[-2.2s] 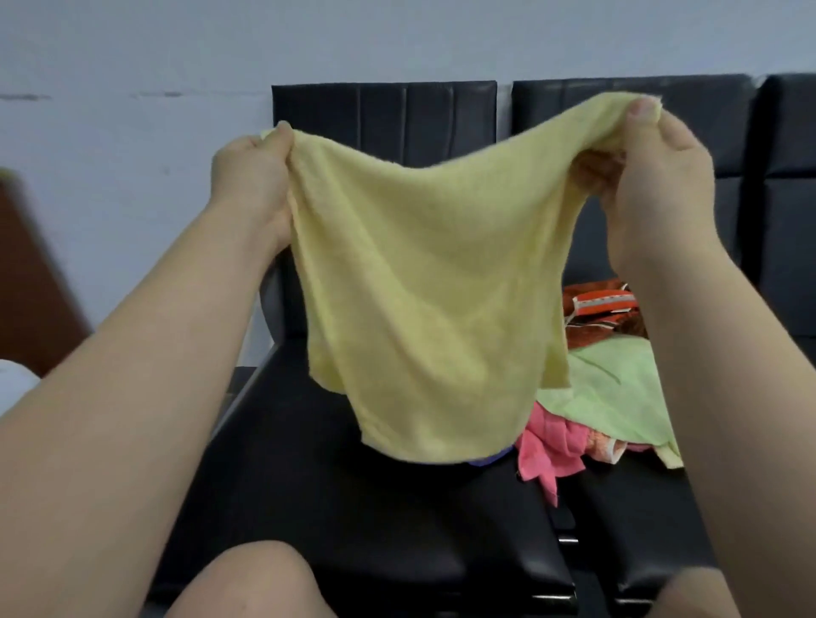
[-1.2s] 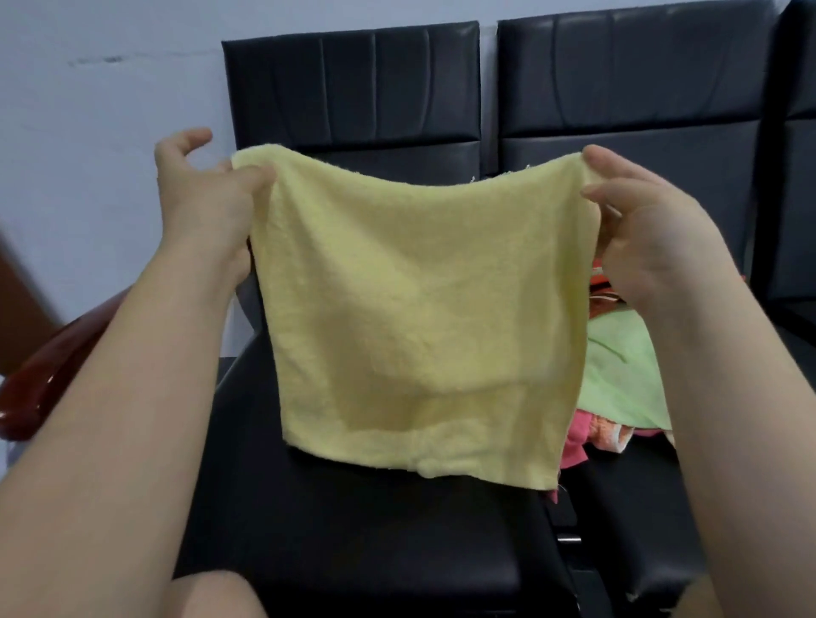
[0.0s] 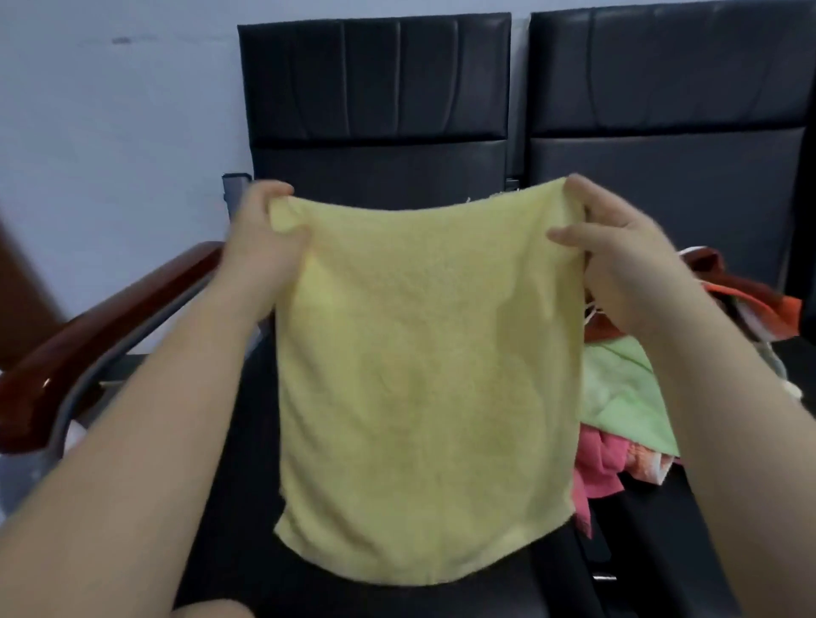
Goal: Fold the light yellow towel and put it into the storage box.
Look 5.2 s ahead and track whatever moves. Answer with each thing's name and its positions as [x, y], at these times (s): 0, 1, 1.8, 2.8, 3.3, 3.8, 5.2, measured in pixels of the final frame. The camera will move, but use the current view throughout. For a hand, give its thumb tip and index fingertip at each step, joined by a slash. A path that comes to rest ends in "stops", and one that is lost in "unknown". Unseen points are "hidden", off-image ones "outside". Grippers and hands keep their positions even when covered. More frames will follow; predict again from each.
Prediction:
light yellow towel: [428, 382] [436, 445] [426, 438] [431, 408] [434, 367] [458, 242] [444, 396]
left hand: [297, 231]/[290, 188] [313, 537]/[338, 513] [313, 418]/[332, 429] [368, 488]/[347, 469] [320, 340]/[305, 352] [207, 65]/[188, 113] [290, 252]/[287, 247]
right hand: [549, 240]/[567, 187] [550, 526]/[558, 527] [562, 423]/[546, 451] [556, 364]/[559, 371] [581, 299]/[590, 304] [799, 61]/[761, 75] [581, 240]/[579, 247]

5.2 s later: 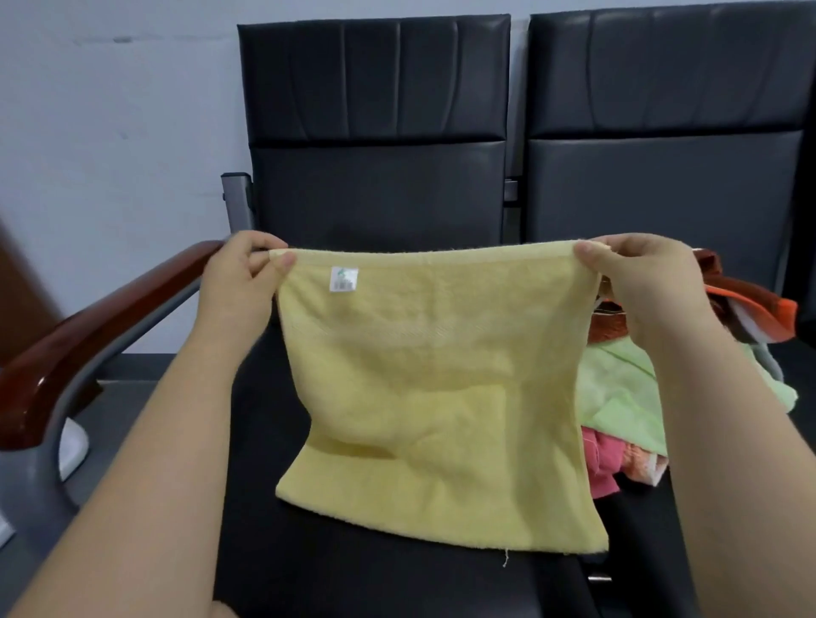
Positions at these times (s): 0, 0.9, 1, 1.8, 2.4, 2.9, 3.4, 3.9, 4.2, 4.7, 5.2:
light yellow towel: [440, 395] [444, 452] [445, 453] [448, 431] [451, 354] [454, 323] [453, 388] [470, 369] [467, 398] [436, 378] [439, 355]
left hand: [288, 251]/[285, 246] [428, 309]/[421, 306] [422, 310]/[424, 306] [425, 327]/[416, 289] [374, 224]/[373, 209] [383, 162]/[356, 161] [381, 248]/[434, 275] [457, 366]/[476, 331] [432, 295]/[452, 285] [400, 322]/[410, 326] [400, 315]/[386, 266]
right hand: [577, 240]/[576, 247] [437, 309]/[442, 312] [433, 313]/[436, 315] [452, 286]/[432, 282] [535, 206]/[512, 201] [577, 142]/[539, 164] [514, 209]/[470, 215] [567, 256]/[535, 258] [522, 275]/[508, 298] [478, 327]/[495, 300] [490, 322]/[487, 261]

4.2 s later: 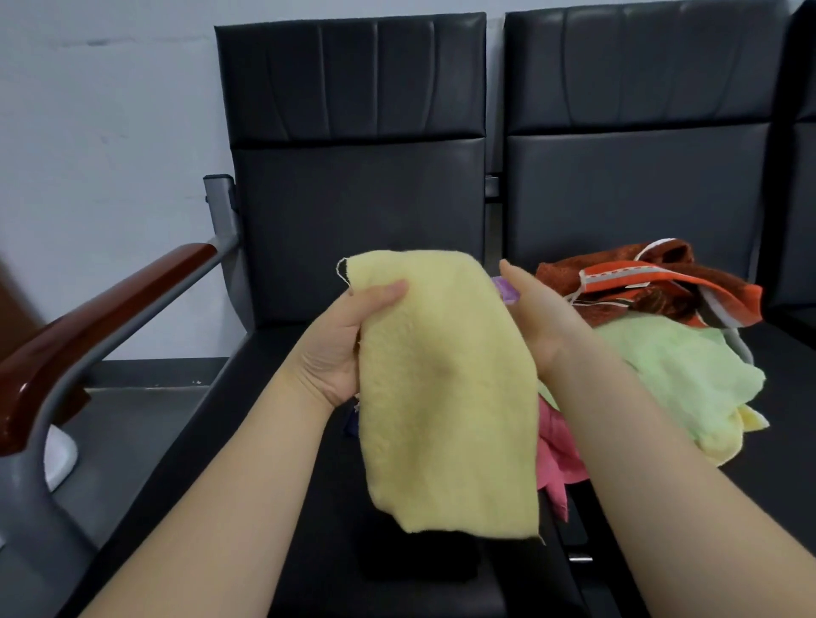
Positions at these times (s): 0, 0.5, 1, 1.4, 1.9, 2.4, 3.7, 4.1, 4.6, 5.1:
light yellow towel: [446, 389] [418, 371] [419, 349] [425, 338] [421, 380] [425, 398] outside outside outside outside
left hand: [408, 290]/[429, 280] [381, 318]/[392, 321] [380, 310]/[365, 263] [364, 272]/[364, 280] [359, 308]/[369, 328] [396, 383]/[373, 390] outside outside outside outside
right hand: [498, 269]/[484, 291] [457, 321]/[474, 294] [467, 315]/[463, 256] [477, 279]/[480, 285] [462, 278]/[458, 297] [443, 360]/[471, 361] outside outside outside outside

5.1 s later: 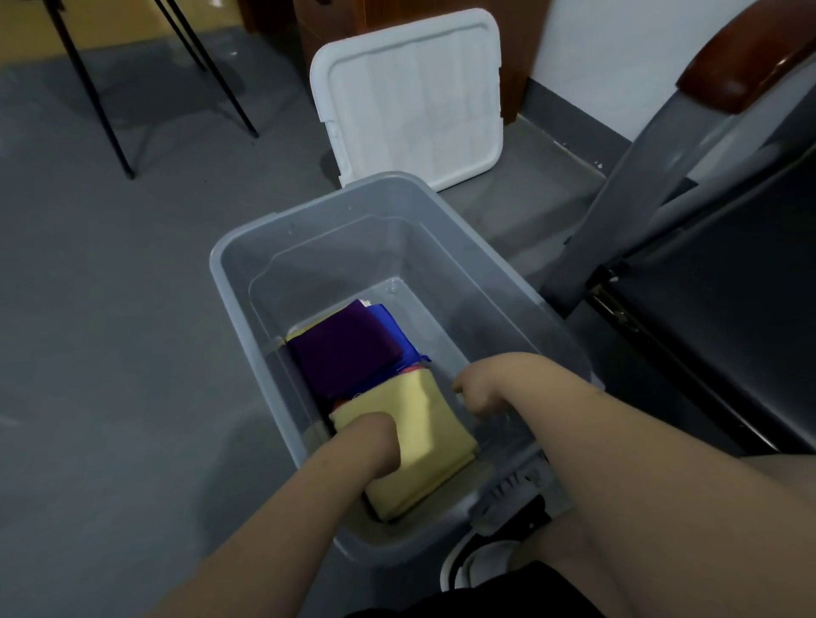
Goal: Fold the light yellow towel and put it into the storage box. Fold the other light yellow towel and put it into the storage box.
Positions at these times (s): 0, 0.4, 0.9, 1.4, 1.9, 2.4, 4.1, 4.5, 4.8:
left hand: [384, 447]/[383, 445] [450, 356]/[442, 349] outside outside outside outside outside unknown
right hand: [487, 407]/[467, 392] [477, 331]/[467, 321] outside outside outside outside unknown

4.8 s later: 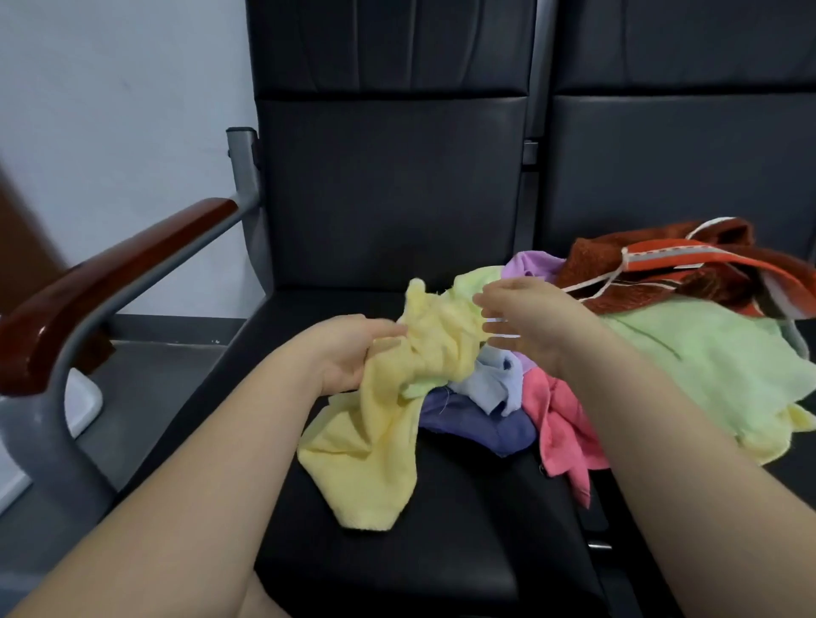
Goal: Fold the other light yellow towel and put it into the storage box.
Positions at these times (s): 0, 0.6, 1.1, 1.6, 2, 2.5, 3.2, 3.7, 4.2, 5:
light yellow towel: [395, 382] [382, 380] [383, 325] [446, 246] [434, 417] [489, 343] [491, 300] [450, 312] [453, 378] [465, 387]
left hand: [409, 328]/[406, 335] [392, 311]/[399, 255] [274, 214]/[282, 224] [240, 88]/[280, 103] [302, 100]/[303, 121] [270, 156]/[263, 128] outside/[162, 7] [285, 149]/[279, 150] [366, 434]/[371, 419] [427, 427]/[391, 416]
right hand: [470, 301]/[471, 304] [462, 306]/[454, 323] [624, 186]/[593, 214] outside/[804, 16] [644, 252]/[625, 201] [756, 154]/[778, 86] outside [617, 171]/[625, 166] [561, 442]/[558, 412] [583, 364]/[577, 364]

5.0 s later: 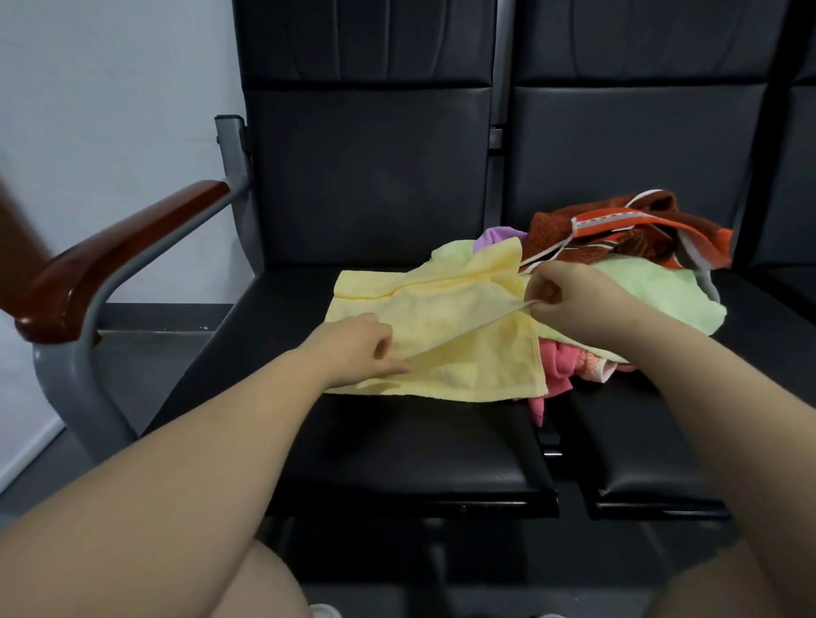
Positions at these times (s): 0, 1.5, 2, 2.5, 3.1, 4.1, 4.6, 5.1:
light yellow towel: [440, 329] [429, 333] [428, 331] [429, 328] [424, 310] [448, 283] [438, 371] [452, 382]
left hand: [410, 364]/[379, 358] [329, 396]/[328, 393] [319, 381]/[322, 385] [306, 355]/[315, 355] [286, 323]/[289, 317] [261, 101]/[264, 92] [374, 229]/[381, 220] [413, 228]/[407, 188]
right hand: [532, 301]/[528, 301] [535, 399]/[531, 394] [534, 390]/[525, 378] [525, 381]/[522, 385] [525, 331]/[533, 322] [640, 90]/[639, 64] [482, 224]/[474, 219] [432, 218]/[446, 209]

